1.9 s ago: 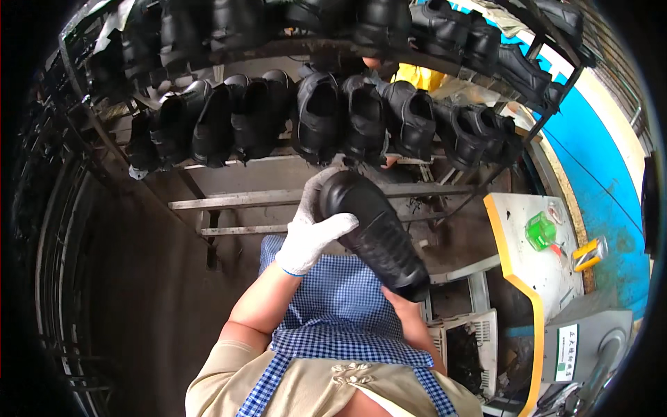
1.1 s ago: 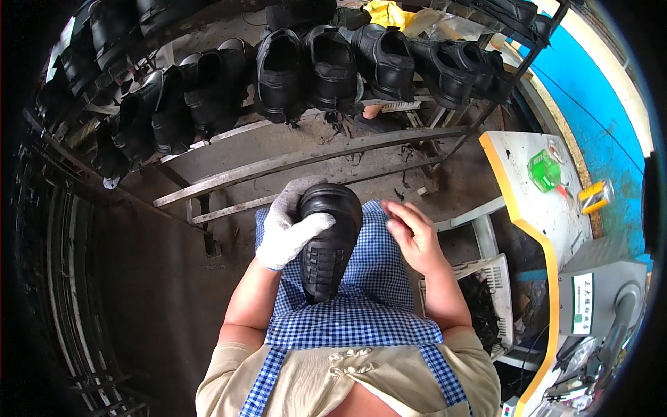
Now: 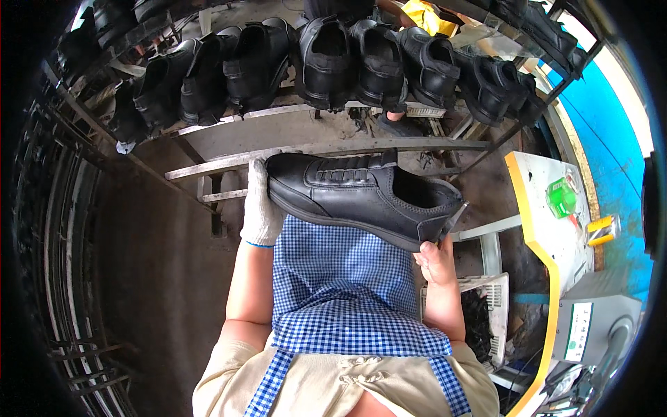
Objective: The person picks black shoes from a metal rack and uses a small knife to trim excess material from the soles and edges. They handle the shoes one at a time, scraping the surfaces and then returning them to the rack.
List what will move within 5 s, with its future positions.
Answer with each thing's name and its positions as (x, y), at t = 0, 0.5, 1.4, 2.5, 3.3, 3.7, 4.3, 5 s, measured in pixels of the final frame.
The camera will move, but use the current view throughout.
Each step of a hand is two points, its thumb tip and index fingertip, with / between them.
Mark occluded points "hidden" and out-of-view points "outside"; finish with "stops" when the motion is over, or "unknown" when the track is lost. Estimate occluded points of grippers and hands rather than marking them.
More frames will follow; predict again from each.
black leather shoe: (363, 198) (336, 220) hidden hidden hidden hidden hidden hidden
black leather shoe: hidden hidden hidden hidden (337, 232) (326, 210) (280, 202) (277, 202)
small trimming knife: (452, 221) (534, 155) hidden hidden hidden (362, 192) (322, 200) (319, 198)
left hand: (250, 161)/(282, 151) (252, 177)/(256, 146) (271, 237)/(272, 220) (282, 232)/(284, 220) (309, 205)/(333, 206) (303, 206)/(326, 193) (301, 207)/(300, 196) (303, 208)/(301, 196)
right hand: (415, 250)/(421, 212) (388, 272)/(404, 227) unknown

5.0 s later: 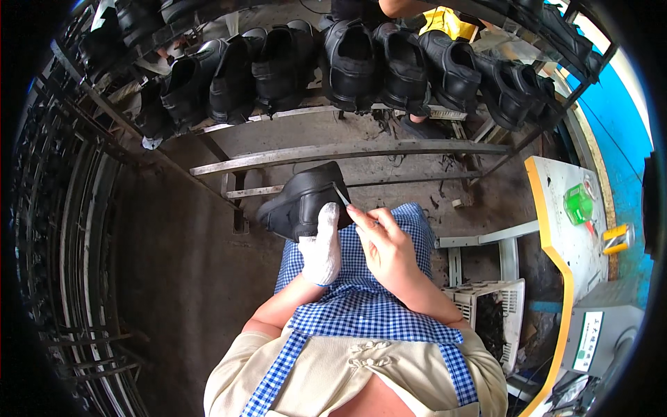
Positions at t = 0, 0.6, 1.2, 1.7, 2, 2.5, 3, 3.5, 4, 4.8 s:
black leather shoe: (303, 201) (331, 210) (319, 205) (307, 205) (310, 206) (309, 205) (309, 205) (309, 206) (308, 207) (342, 211)
small trimming knife: (344, 198) (361, 184) (357, 205) (348, 203) (350, 203) (349, 201) (349, 202) (349, 202) (349, 204) (386, 205)
left hand: (328, 208)/(327, 195) (341, 218)/(346, 201) (339, 213)/(341, 203) (331, 210)/(332, 202) (335, 210)/(333, 199) (337, 211)/(333, 198) (336, 211)/(333, 199) (336, 211)/(335, 200) (337, 213)/(332, 200) (375, 250)/(379, 236)
right hand: (358, 234)/(350, 207) (368, 208)/(364, 185) (372, 235)/(366, 212) (364, 238)/(355, 207) (364, 238)/(357, 209) (363, 236)/(357, 205) (362, 237)/(356, 207) (363, 236)/(357, 205) (361, 236)/(355, 207) (386, 235)/(381, 215)

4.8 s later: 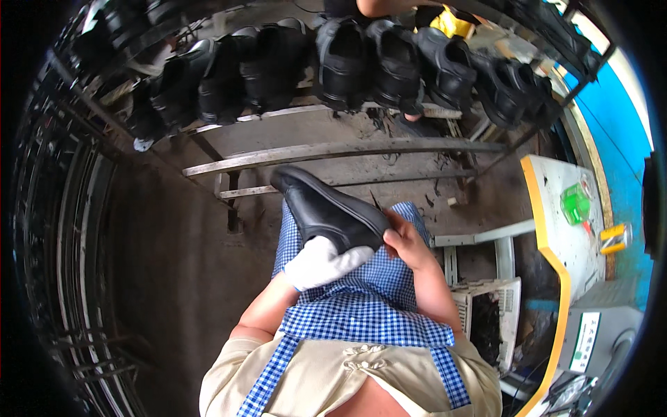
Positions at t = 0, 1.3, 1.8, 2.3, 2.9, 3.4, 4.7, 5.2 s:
black leather shoe: (333, 212) (326, 206) (354, 206) hidden hidden hidden hidden hidden
black leather shoe: hidden hidden hidden hidden hidden hidden (375, 202) (353, 206)
small trimming knife: (378, 205) hidden hidden hidden hidden hidden (407, 207) (401, 239)
left hand: (366, 252)/(371, 237) (258, 164)/(268, 150) (261, 178)/(271, 162) (282, 233)/(294, 210) (275, 239)/(282, 225) (283, 238)/(284, 224) (340, 204)/(348, 185) (366, 218)/(371, 205)
right hand: (378, 236)/(373, 215) (372, 268)/(397, 217) (411, 253)/(407, 225) unknown

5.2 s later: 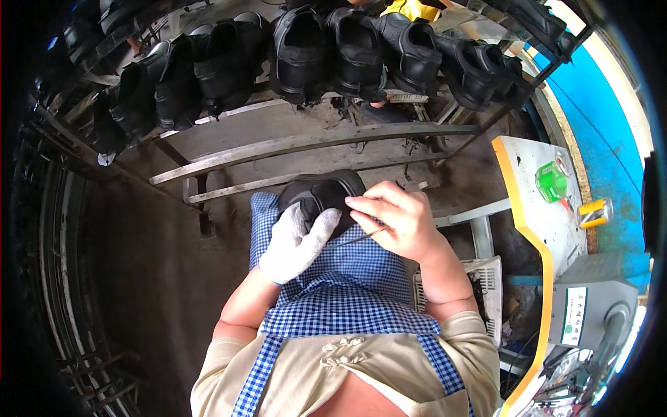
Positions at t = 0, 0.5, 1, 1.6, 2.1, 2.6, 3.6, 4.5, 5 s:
black leather shoe: (321, 201) (305, 201) (320, 213) (324, 212) (321, 210) (338, 216) (288, 194) (264, 197) (265, 197)
small trimming knife: (372, 232) (333, 238) (372, 232) (368, 247) (356, 242) (352, 235) (332, 193) (305, 193) (302, 194)
left hand: (334, 213)/(339, 199) (337, 219)/(338, 207) (342, 233)/(341, 223) (340, 228)/(341, 215) (333, 226)/(333, 213) (327, 209)/(339, 203) (277, 194)/(292, 183) (279, 203)/(279, 190) (277, 200)/(278, 191)
right hand: (360, 214)/(353, 196) (351, 220)/(354, 208) (364, 224)/(368, 219) (365, 222)/(363, 212) (361, 211)/(365, 210) (355, 214)/(360, 207) (338, 213)/(342, 176) (323, 230)/(311, 201) (324, 229)/(310, 199)

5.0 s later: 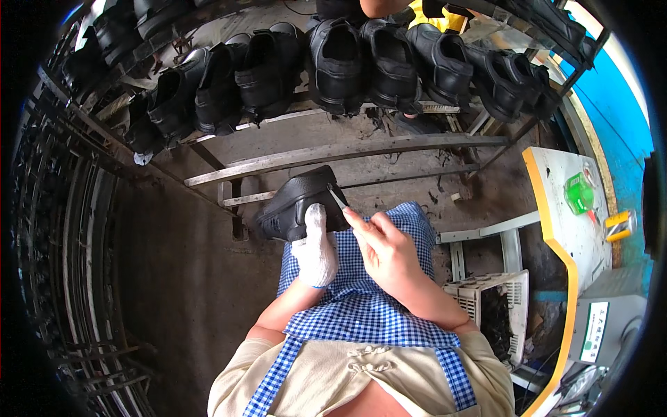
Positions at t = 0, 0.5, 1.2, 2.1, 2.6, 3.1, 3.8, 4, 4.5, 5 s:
black leather shoe: (302, 203) (321, 207) (335, 215) (319, 229) (334, 260) (338, 272) (335, 261) (333, 260) (332, 264) (332, 266)
small trimming knife: (340, 202) (380, 201) (397, 200) (378, 228) (363, 248) (367, 249) (356, 224) (354, 224) (349, 231) (352, 230)
left hand: (314, 207)/(315, 198) (328, 214)/(332, 200) (364, 229)/(370, 226) (311, 212)/(290, 171) (361, 249)/(357, 207) (373, 257)/(373, 225) (358, 246)/(348, 209) (355, 246)/(345, 209) (354, 251)/(345, 214) (354, 254)/(345, 217)
right hand: (359, 237)/(347, 207) (361, 210)/(363, 189) (381, 224)/(381, 200) (385, 231)/(378, 227) (381, 230)/(374, 224) (387, 242)/(384, 229) (392, 241)/(370, 225) (392, 241)/(369, 225) (383, 244)/(362, 229) (389, 244)/(368, 230)

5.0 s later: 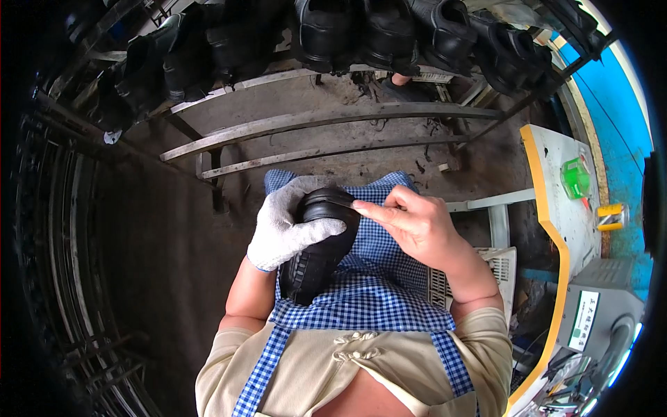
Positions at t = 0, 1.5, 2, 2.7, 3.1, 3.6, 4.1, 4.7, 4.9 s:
black leather shoe: (318, 244) (284, 189) (321, 193) (357, 196) (385, 177) hidden hidden hidden hidden
small trimming knife: (340, 203) (385, 221) (421, 204) (454, 197) (562, 167) hidden hidden hidden hidden
left hand: (343, 230)/(331, 188) (188, 172)/(224, 141) (255, 195)/(236, 139) (269, 173)/(273, 154) (251, 198)/(275, 165) (264, 216)/(270, 203) (265, 216)/(269, 204) (278, 220)/(285, 210) (273, 223)/(280, 213)
right hand: (381, 219)/(358, 204) (374, 243)/(383, 188) (392, 232)/(395, 185) (420, 250)/(414, 175) (457, 235)/(468, 156) unknown

